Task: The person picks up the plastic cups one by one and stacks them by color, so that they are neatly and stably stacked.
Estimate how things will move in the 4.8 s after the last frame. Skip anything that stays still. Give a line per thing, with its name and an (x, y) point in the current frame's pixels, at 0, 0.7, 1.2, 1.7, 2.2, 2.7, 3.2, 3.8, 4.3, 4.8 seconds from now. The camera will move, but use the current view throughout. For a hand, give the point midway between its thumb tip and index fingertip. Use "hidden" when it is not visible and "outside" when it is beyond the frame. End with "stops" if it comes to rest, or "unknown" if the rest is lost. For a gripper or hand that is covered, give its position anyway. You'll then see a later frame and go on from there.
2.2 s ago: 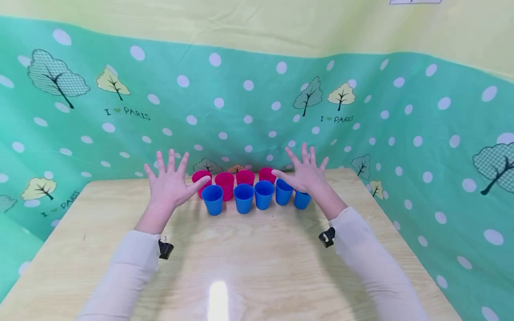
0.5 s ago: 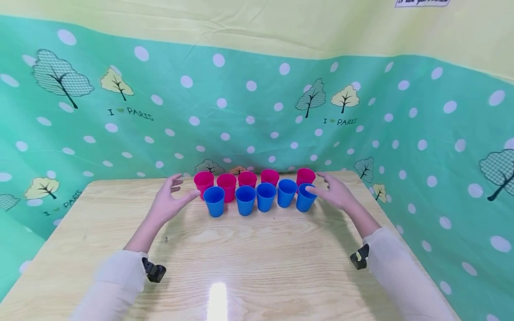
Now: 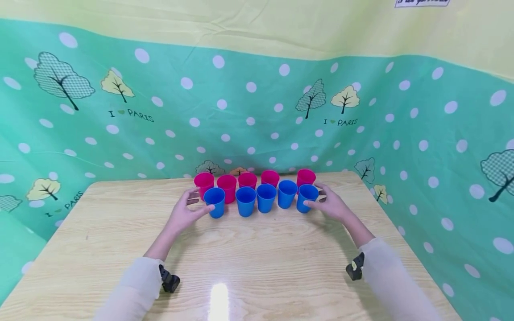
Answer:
blue plastic cup: (215, 202) (215, 202) (211, 208) (213, 217) (217, 222) (217, 221) (216, 222) (217, 224) (218, 231) (218, 231)
blue plastic cup: (306, 199) (307, 198) (312, 190) (313, 181) (298, 179) (273, 181) (251, 187) (228, 196) (217, 205) (216, 210)
left hand: (201, 198) (210, 200) (206, 205) (210, 211) (214, 218) stops
right hand: (308, 193) (307, 192) (313, 185) (314, 176) (296, 173) (271, 175) (248, 181) (225, 189) (213, 200) (210, 205)

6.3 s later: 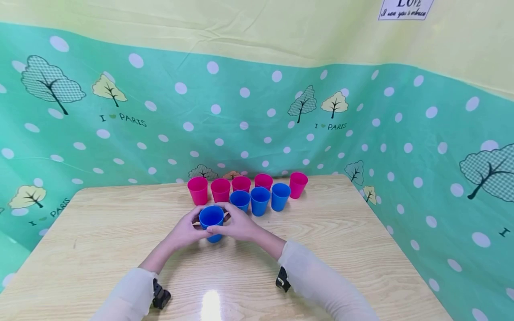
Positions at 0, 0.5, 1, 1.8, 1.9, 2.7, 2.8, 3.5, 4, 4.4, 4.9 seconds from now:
right hand: (207, 218) (207, 214) (214, 204) (240, 190) (244, 189) (275, 181) (278, 182) (284, 187) (284, 192) (281, 195) (279, 194)

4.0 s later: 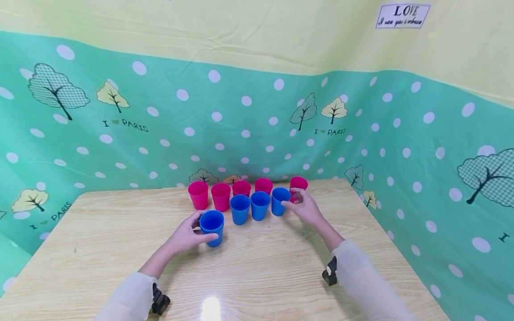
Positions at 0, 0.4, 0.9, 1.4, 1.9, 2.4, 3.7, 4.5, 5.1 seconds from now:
blue plastic cup: (279, 202) (280, 201) (279, 201) (283, 196) (282, 192) (281, 190) (258, 188) (234, 196) (219, 200)
right hand: (285, 196) (282, 199) (279, 198) (282, 193) (282, 189) (281, 188) (257, 185) (232, 192) (217, 197)

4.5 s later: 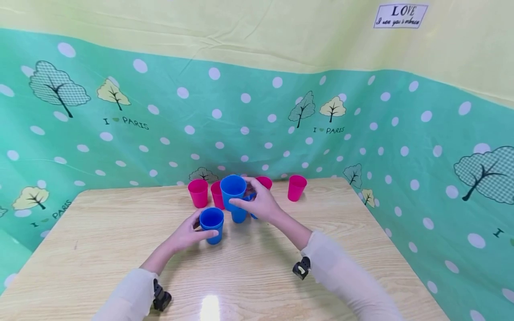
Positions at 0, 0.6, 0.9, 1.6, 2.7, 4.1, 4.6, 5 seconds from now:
blue plastic cup: (234, 193) (218, 197) (214, 200) (214, 208) (211, 217) stops
right hand: (232, 189) (217, 194) (212, 198) (211, 206) (209, 218) (217, 209) (232, 198) (248, 191)

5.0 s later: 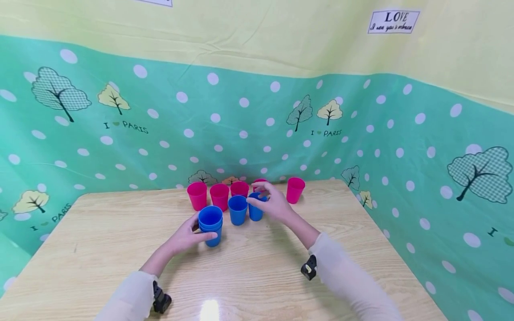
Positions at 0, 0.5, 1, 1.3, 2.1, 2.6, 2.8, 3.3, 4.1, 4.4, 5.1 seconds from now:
blue plastic cup: (255, 207) (255, 207) (255, 207) (258, 206) (260, 201) (260, 194) (259, 193) (259, 189) (241, 191) (234, 191) (211, 205)
right hand: (247, 193) (262, 194) (260, 201) (257, 203) (259, 198) (258, 192) (258, 190) (257, 186) (240, 187) (232, 188) (209, 202)

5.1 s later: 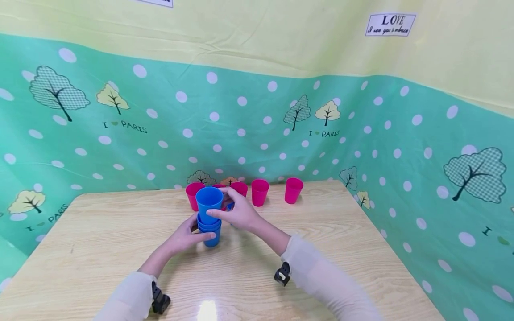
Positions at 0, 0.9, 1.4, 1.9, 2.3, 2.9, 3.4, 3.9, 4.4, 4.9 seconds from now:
blue plastic cup: (230, 207) (230, 207) (230, 207) (230, 207) (230, 207) (237, 212) (236, 213) (236, 210) (235, 202) (233, 196)

